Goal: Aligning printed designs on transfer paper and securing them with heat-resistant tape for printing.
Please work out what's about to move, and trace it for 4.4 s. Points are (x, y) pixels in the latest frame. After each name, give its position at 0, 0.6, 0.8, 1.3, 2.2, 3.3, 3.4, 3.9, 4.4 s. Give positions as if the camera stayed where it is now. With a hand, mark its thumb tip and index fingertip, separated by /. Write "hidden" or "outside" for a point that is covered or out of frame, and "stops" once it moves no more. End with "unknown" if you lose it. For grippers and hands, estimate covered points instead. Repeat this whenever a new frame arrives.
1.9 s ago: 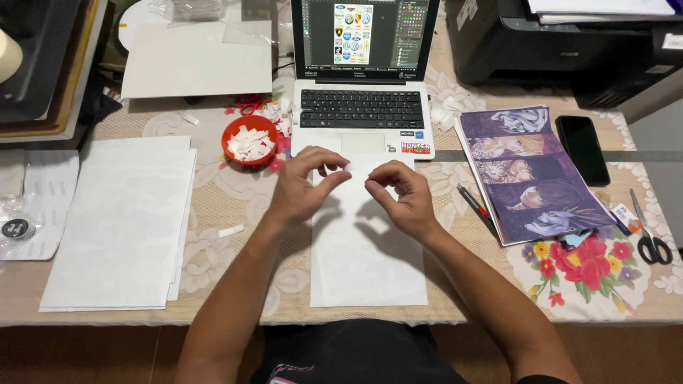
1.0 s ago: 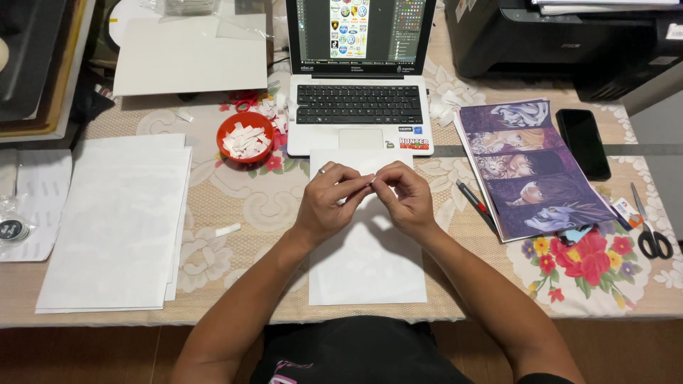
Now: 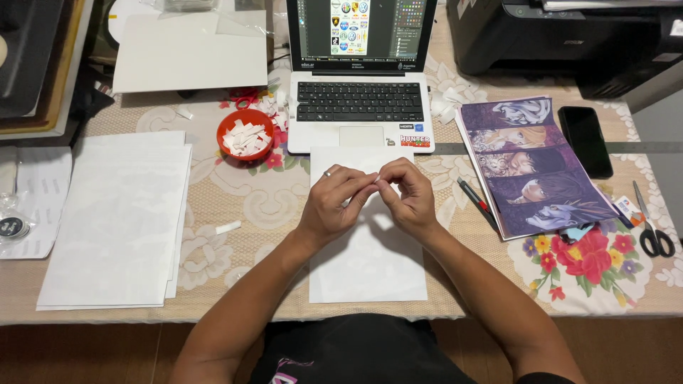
small white tape strip: (377, 179) (372, 180) (370, 180) (357, 172) (372, 183) (380, 157) (380, 158) (386, 156) (405, 143)
left hand: (375, 185)/(380, 174) (370, 181)/(373, 181) (358, 170)/(362, 176) (346, 160)/(350, 168) (365, 180)/(363, 178) (325, 169)/(301, 153) (328, 171)/(301, 152) (323, 159)/(316, 140) (317, 155)/(312, 132)
right hand: (377, 181)/(379, 180) (371, 186)/(375, 188) (378, 186)/(383, 189) (386, 193)/(392, 196) (377, 187)/(381, 186) (384, 175)/(387, 169) (383, 175)/(386, 170) (388, 170)/(384, 171) (401, 162)/(400, 163)

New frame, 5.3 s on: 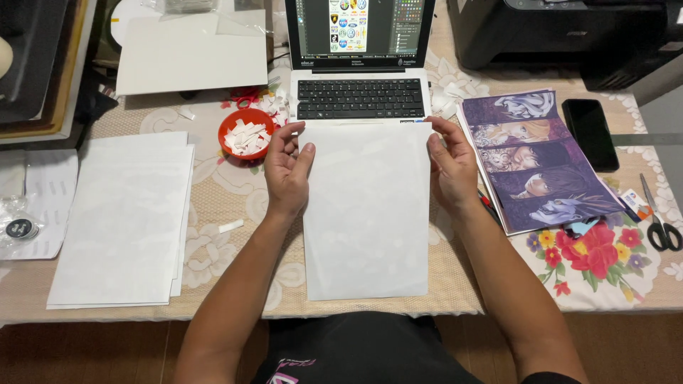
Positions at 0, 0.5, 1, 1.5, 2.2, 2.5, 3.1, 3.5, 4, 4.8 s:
white transfer paper sheets held together: (367, 208) (375, 185) (374, 181) (373, 175) (376, 164) (378, 163) (371, 148) (348, 141) (348, 137) (349, 131)
left hand: (305, 143)/(299, 123) (305, 116)/(295, 83) (313, 107)/(307, 77) (305, 110)/(290, 86) (317, 119)/(317, 105) (318, 118)/(318, 103) (300, 112)/(299, 99) (271, 107)/(270, 100) (268, 103)/(265, 97) (267, 107)/(235, 73)
right hand: (431, 134)/(431, 120) (458, 111)/(475, 90) (436, 103)/(440, 84) (424, 120)/(425, 107) (446, 121)/(438, 120) (449, 120)/(442, 127) (449, 130)/(436, 132) (419, 204)/(440, 154) (424, 220)/(444, 168) (433, 213)/(450, 174)

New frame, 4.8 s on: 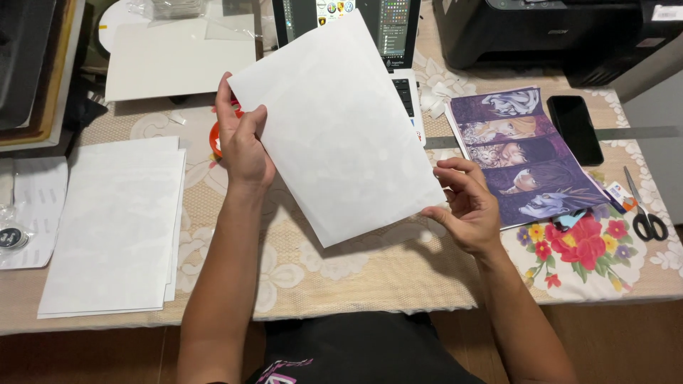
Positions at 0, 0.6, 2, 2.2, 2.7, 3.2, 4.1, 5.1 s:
white transfer paper sheets held together: (339, 130) (344, 137) (353, 129) (352, 127) (350, 129) (350, 130) (355, 134) (355, 137)
left hand: (258, 108)/(225, 76) (255, 95)/(229, 76) (312, 136)/(296, 117) (312, 142)/(306, 122) (316, 146)/(314, 125) (316, 145)/(314, 125) (317, 138)/(313, 129) (315, 131)/(317, 131)
right hand: (424, 209)/(439, 171) (431, 207)/(444, 173) (433, 203)/(448, 166) (432, 203)/(447, 166) (431, 203)/(447, 164) (429, 204)/(446, 163) (421, 214)/(448, 164) (454, 178)/(483, 154)

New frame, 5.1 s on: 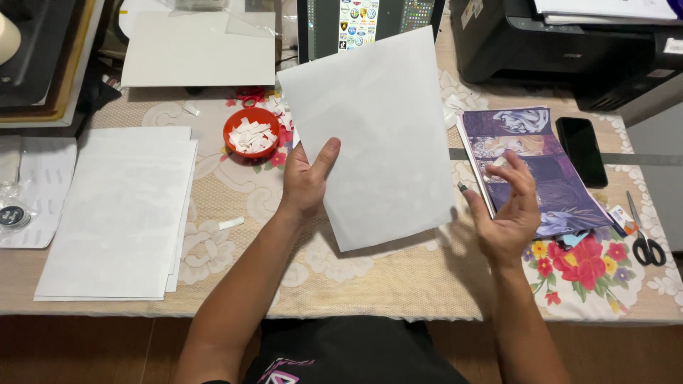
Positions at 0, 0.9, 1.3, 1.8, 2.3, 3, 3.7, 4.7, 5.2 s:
white transfer paper sheets held together: (374, 141) (402, 166) (400, 174) (399, 177) (402, 179) (405, 181) (410, 186) (415, 188) (421, 195)
small white tape strip: hidden (423, 148) (417, 126) (412, 96) (415, 91) (420, 104) (419, 101) (428, 104) (426, 120)
left hand: (335, 132)/(336, 132) (368, 155)/(374, 135) (372, 162)/(372, 133) (379, 171)/(382, 142) (382, 174)/(386, 147) (384, 176)/(390, 149) (387, 184)/(396, 159) (387, 187)/(397, 165) (388, 186)/(400, 164)
right hand: (466, 189)/(497, 167) (418, 171)/(460, 116) (419, 143)/(446, 95) (414, 104)/(447, 54) (420, 102)/(449, 44) (435, 102)/(461, 61) (422, 105)/(447, 54) (418, 117)/(430, 118) (423, 124)/(431, 122)

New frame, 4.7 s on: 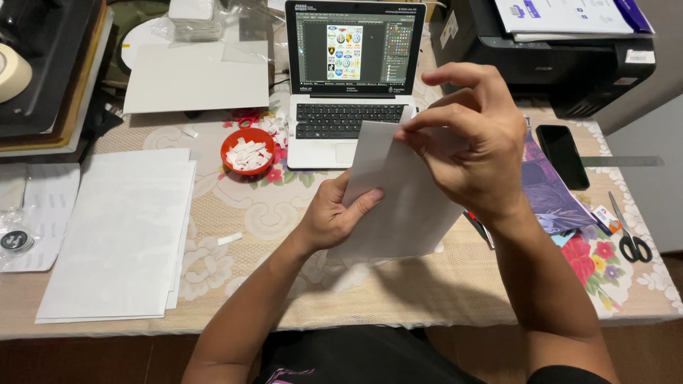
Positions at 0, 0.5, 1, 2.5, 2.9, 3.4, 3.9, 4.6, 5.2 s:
white transfer paper sheets held together: (403, 195) (407, 200) (405, 198) (352, 220) stops
small white tape strip: (406, 115) (405, 129) hidden hidden hidden hidden hidden hidden hidden
left hand: (376, 195)/(385, 174) (378, 193)/(388, 173) (374, 192)/(383, 184) (316, 194)/(303, 180) (319, 195)/(300, 179) (257, 147)/(253, 142) (257, 140)/(257, 137) (359, 163)/(364, 158) (359, 161)/(366, 164)
right hand: (398, 127)/(408, 127) (402, 132)/(410, 131) (387, 137)/(405, 133) (393, 201)/(398, 188) (393, 204)/(404, 188) (402, 194)/(412, 183) (403, 194)/(411, 184) (369, 160)/(365, 147) (373, 166)/(365, 172)

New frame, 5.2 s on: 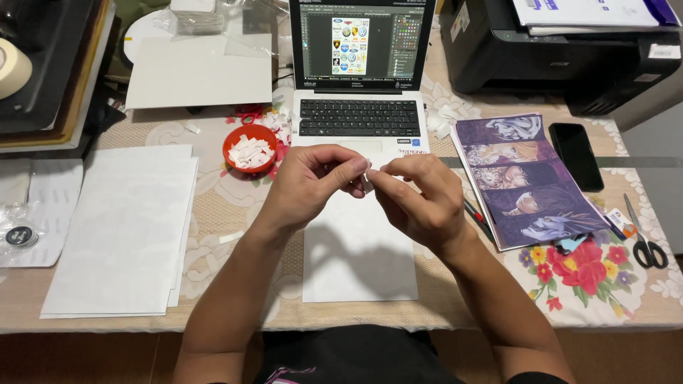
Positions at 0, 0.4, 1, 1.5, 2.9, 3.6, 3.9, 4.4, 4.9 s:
small white tape strip: (366, 179) (401, 189) (406, 174) (409, 175) (417, 132) (417, 133) (417, 136) (417, 144) hidden
left hand: (362, 163)/(370, 166) (265, 91)/(267, 94) (302, 134)/(306, 129) (326, 170)/(304, 151) (339, 165)/(337, 159) (337, 168)/(334, 162) (338, 168)/(334, 165) (340, 171)/(339, 168) (341, 171)/(340, 170)
right hand: (377, 169)/(368, 175) (406, 185)/(408, 185) (402, 191)/(420, 169) (403, 188)/(421, 171) (412, 143)/(420, 131) (412, 144)/(422, 118) (415, 136)/(426, 135) (417, 148)/(427, 141) (417, 152)/(426, 152)

